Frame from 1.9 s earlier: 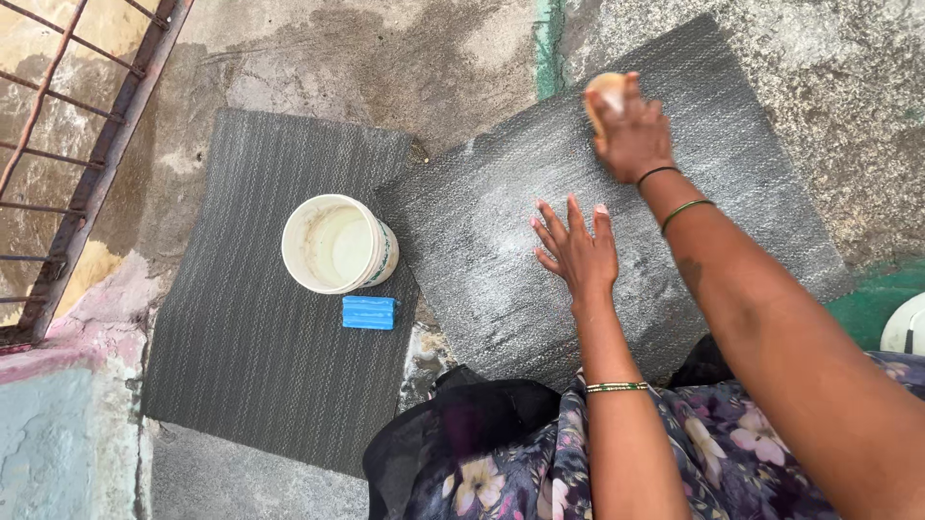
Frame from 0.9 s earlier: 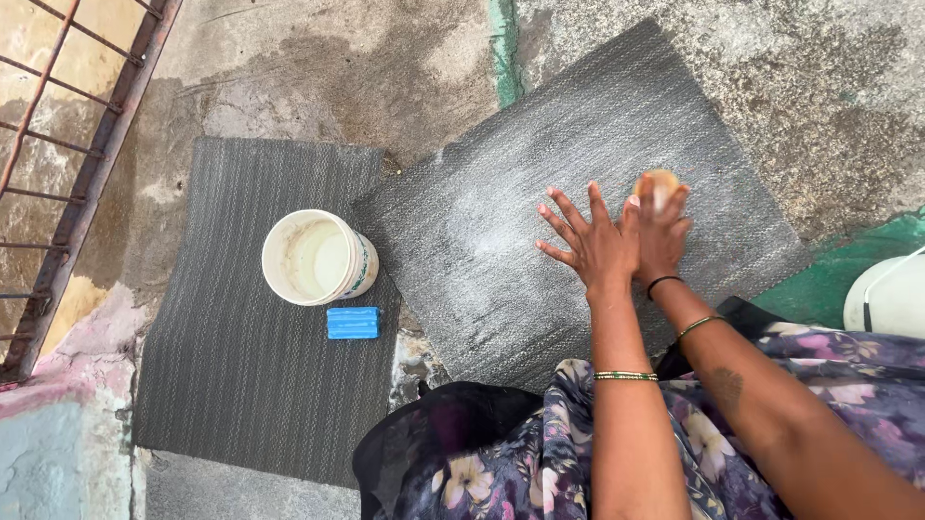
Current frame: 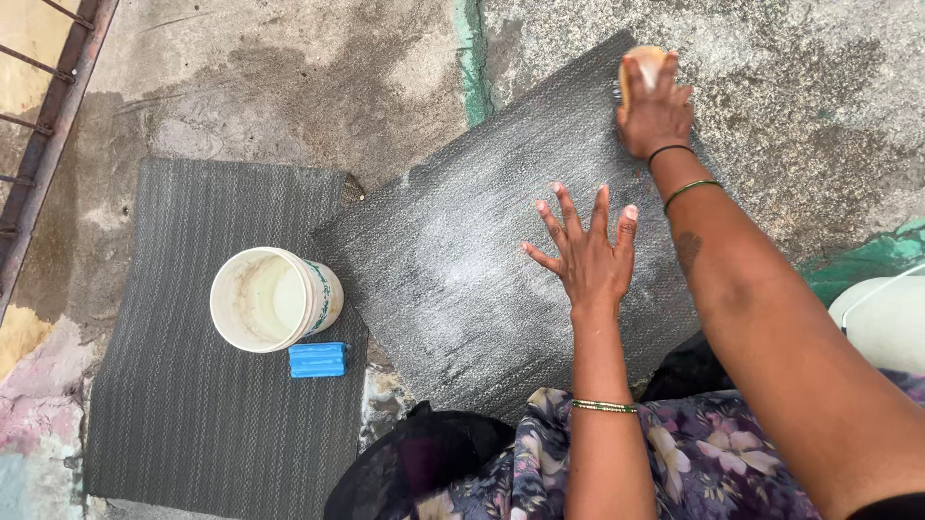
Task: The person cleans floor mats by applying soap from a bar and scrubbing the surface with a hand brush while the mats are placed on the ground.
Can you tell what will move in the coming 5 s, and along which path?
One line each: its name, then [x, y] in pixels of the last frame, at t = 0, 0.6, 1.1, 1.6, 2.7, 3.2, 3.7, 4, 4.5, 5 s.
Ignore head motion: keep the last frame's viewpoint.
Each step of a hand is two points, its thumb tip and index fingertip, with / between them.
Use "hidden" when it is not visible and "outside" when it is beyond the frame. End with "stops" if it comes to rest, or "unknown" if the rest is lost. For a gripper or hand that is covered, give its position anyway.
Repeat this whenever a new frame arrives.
tan hand scrub brush: [645, 77] [624, 218] [775, 220] [513, 272] [406, 234] [554, 203] [537, 237] [691, 182] [581, 218] [569, 223]
left hand: [628, 213]/[599, 190] [632, 232]/[601, 214] [629, 231]/[599, 214] [589, 253]/[557, 227] [508, 217]/[457, 213] [514, 239]/[470, 229] [534, 263]/[469, 227] stops
right hand: [620, 116]/[625, 65] [605, 249]/[630, 201] [728, 237]/[760, 194] [545, 280]/[543, 236] [504, 204]/[450, 201] [550, 237]/[536, 191] [541, 256]/[537, 211] [656, 208]/[669, 160] [577, 252]/[561, 211] [565, 256]/[549, 214]

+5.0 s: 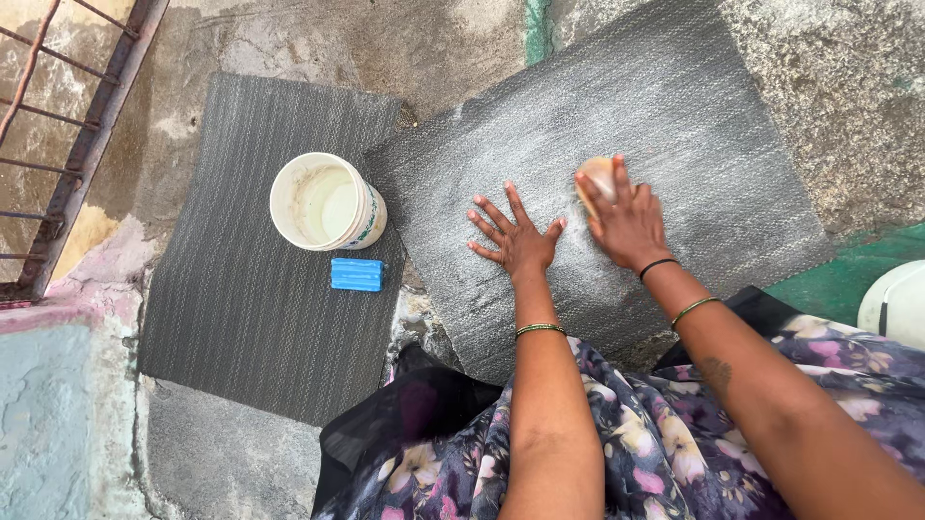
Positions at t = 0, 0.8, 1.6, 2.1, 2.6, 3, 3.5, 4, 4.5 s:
tan hand scrub brush: [600, 186] [657, 195] [757, 196] [618, 205] [539, 173] [759, 159] [633, 185] [580, 199] [591, 230]
left hand: [564, 224]/[505, 185] [561, 220]/[505, 187] [561, 220]/[506, 185] [557, 222]/[503, 188] [549, 234]/[500, 186] [564, 225]/[505, 189] [561, 211]/[509, 177] [571, 201]/[549, 152] [572, 200]/[551, 155]
right hand: [593, 219]/[582, 176] [639, 229]/[634, 183] [712, 218]/[736, 169] [616, 240]/[601, 198] [546, 203]/[537, 154] [714, 186]/[741, 134] [632, 217]/[618, 174] [587, 224]/[580, 179] [584, 260]/[589, 216]

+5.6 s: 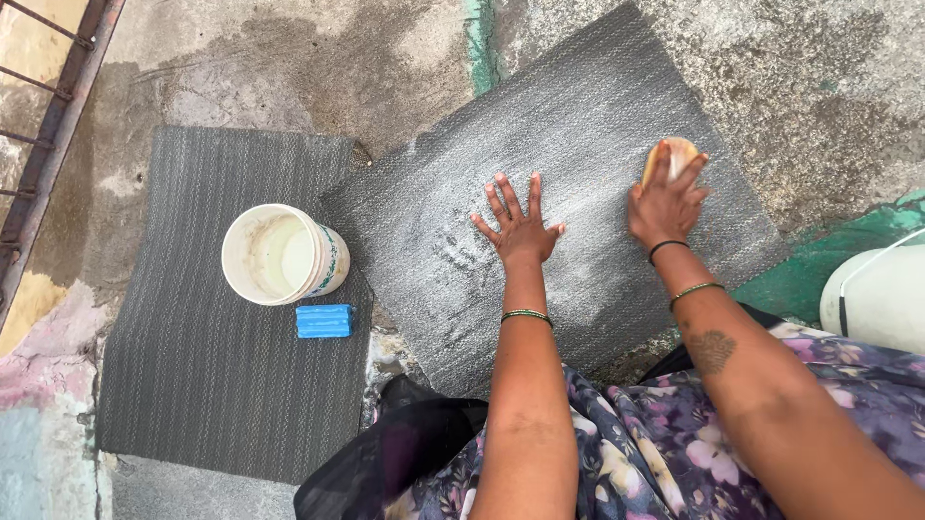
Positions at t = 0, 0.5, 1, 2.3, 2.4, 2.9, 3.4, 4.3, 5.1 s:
tan hand scrub brush: [669, 168] [658, 114] [554, 177] [502, 185] [522, 170] [522, 228] [536, 239] hidden [477, 167]
left hand: [565, 223]/[536, 175] [562, 223]/[532, 175] [560, 232]/[531, 179] [503, 234]/[472, 203] [496, 222]/[469, 197] [487, 223]/[467, 194] [486, 224]/[465, 195] [483, 222]/[460, 196] [481, 218]/[455, 193]
right hand: [630, 189]/[653, 141] [636, 149]/[645, 102] [559, 207]/[554, 158] [502, 220]/[487, 173] [522, 205]/[505, 160] [526, 258]/[501, 228] [532, 269]/[511, 230] [466, 204]/[451, 160] [469, 198]/[451, 155]

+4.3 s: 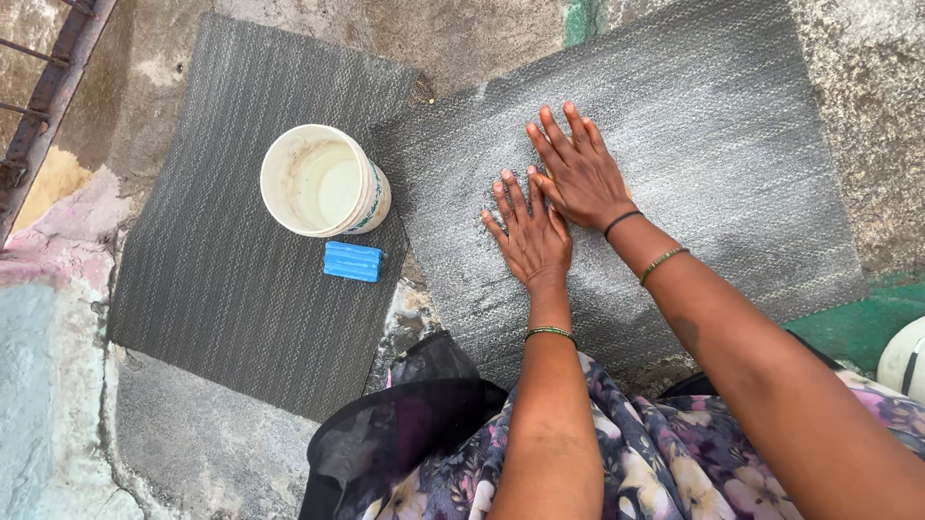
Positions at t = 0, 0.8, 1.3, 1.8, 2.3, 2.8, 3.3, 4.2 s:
tan hand scrub brush: hidden [560, 140] [581, 160] [663, 196] [699, 190] [665, 199] [572, 121] [567, 74]
left hand: [551, 203]/[532, 169] [550, 198]/[528, 164] [550, 199]/[526, 165] [550, 201]/[527, 166] [558, 200]/[528, 165] [564, 200]/[526, 165] [563, 203]/[526, 168] [557, 203]/[509, 172]
right hand: [539, 179]/[533, 127] [541, 173]/[534, 121] [559, 189]/[555, 140] [625, 227]/[629, 176] [662, 207]/[687, 153] [636, 221]/[644, 169] [550, 143]/[563, 87] [554, 104]/[561, 44]

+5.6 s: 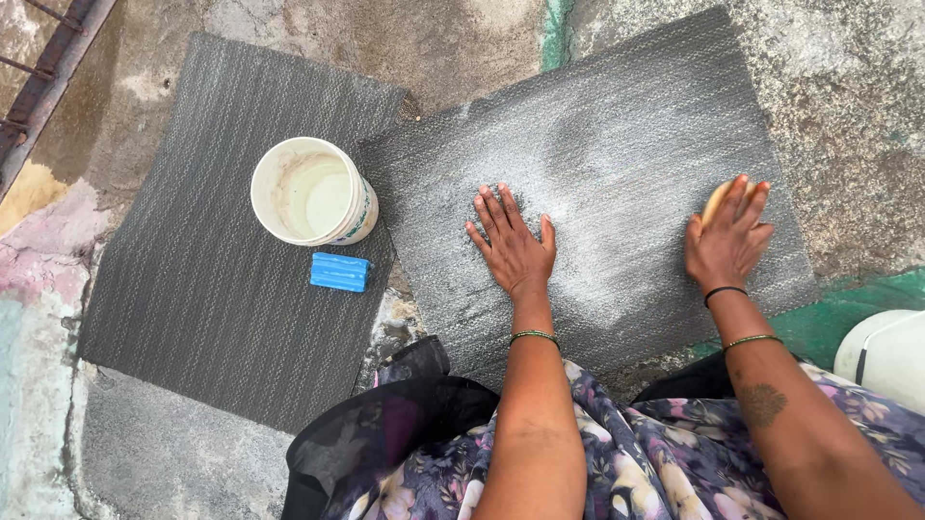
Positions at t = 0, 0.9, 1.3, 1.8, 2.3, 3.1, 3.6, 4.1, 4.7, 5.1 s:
tan hand scrub brush: [728, 209] [587, 241] [714, 204] [656, 174] [717, 182] [789, 171] [736, 214] [643, 256] [640, 242] [716, 208]
left hand: [544, 215]/[498, 184] [545, 217]/[502, 185] [564, 221]/[531, 188] [629, 238]/[619, 192] [633, 236]/[617, 188] [632, 236]/[617, 189] [637, 234]/[620, 188] [627, 233]/[615, 191] [554, 230]/[530, 194] [546, 228]/[525, 193]
right hand: [694, 218]/[747, 175] [581, 253]/[594, 204] [675, 220]/[707, 170] [639, 203]/[653, 150] [687, 206]/[716, 155] [750, 186]/[804, 142] [709, 230]/[740, 185] [630, 265]/[651, 217] [621, 249]/[651, 205] [682, 224]/[719, 178]

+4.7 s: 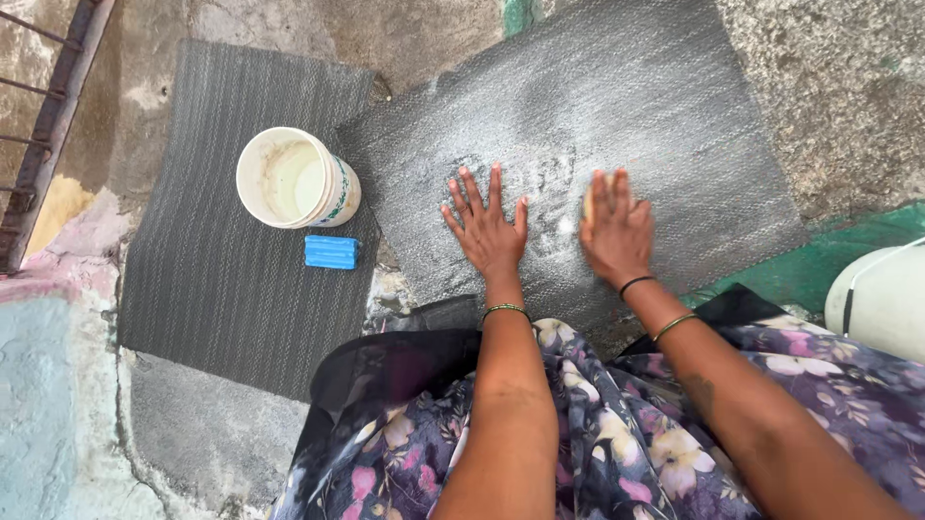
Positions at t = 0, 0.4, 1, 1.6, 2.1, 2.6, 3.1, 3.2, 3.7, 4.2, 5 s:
tan hand scrub brush: [606, 208] [681, 166] [630, 179] [613, 180] [538, 209] [554, 172] [611, 154] [536, 178] [606, 134] [651, 106] [533, 153]
left hand: [520, 205]/[492, 173] [513, 204]/[489, 172] [508, 200]/[491, 169] stops
right hand: [590, 217]/[611, 170] [650, 186]/[679, 135] [607, 200]/[622, 148] [596, 200]/[606, 151] [537, 226]/[529, 178] [545, 191]/[557, 141] [589, 173]/[612, 122] [530, 194]/[538, 145] [586, 154]/[609, 101] [628, 124]/[658, 71] [528, 175]/[538, 122]

